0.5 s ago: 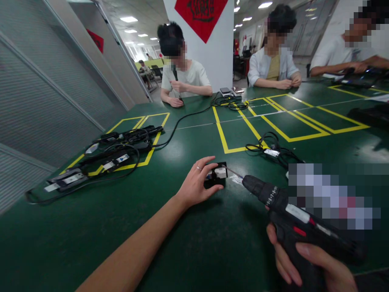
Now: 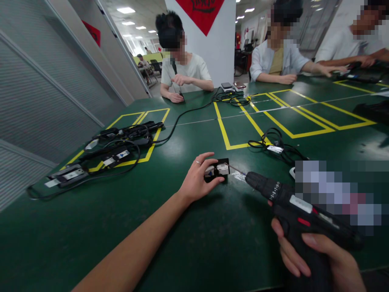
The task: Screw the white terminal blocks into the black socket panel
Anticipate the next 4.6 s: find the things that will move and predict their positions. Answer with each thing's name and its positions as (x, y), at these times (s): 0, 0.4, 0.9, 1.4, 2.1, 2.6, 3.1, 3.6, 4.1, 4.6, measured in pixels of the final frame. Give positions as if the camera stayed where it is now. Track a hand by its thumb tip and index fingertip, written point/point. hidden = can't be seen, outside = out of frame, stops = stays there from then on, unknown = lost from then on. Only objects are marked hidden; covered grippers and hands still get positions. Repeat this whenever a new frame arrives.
left hand: (223, 179)/(220, 162) (206, 163)/(213, 162) (205, 162)/(211, 166) (208, 163)/(215, 167) (210, 164)/(215, 167) (211, 164)/(215, 167) stops
right hand: (301, 233)/(280, 226) (300, 239)/(279, 239) (298, 242)/(277, 242) (298, 242)/(276, 241) (300, 253)/(281, 254) (297, 254)/(277, 251) (294, 259)/(271, 251) (296, 258)/(270, 240) (294, 257)/(277, 245) (294, 255)/(274, 239)

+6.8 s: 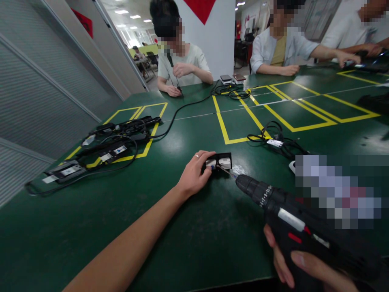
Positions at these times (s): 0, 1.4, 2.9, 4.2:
right hand: (291, 247)/(270, 237) (291, 246)/(277, 241) stops

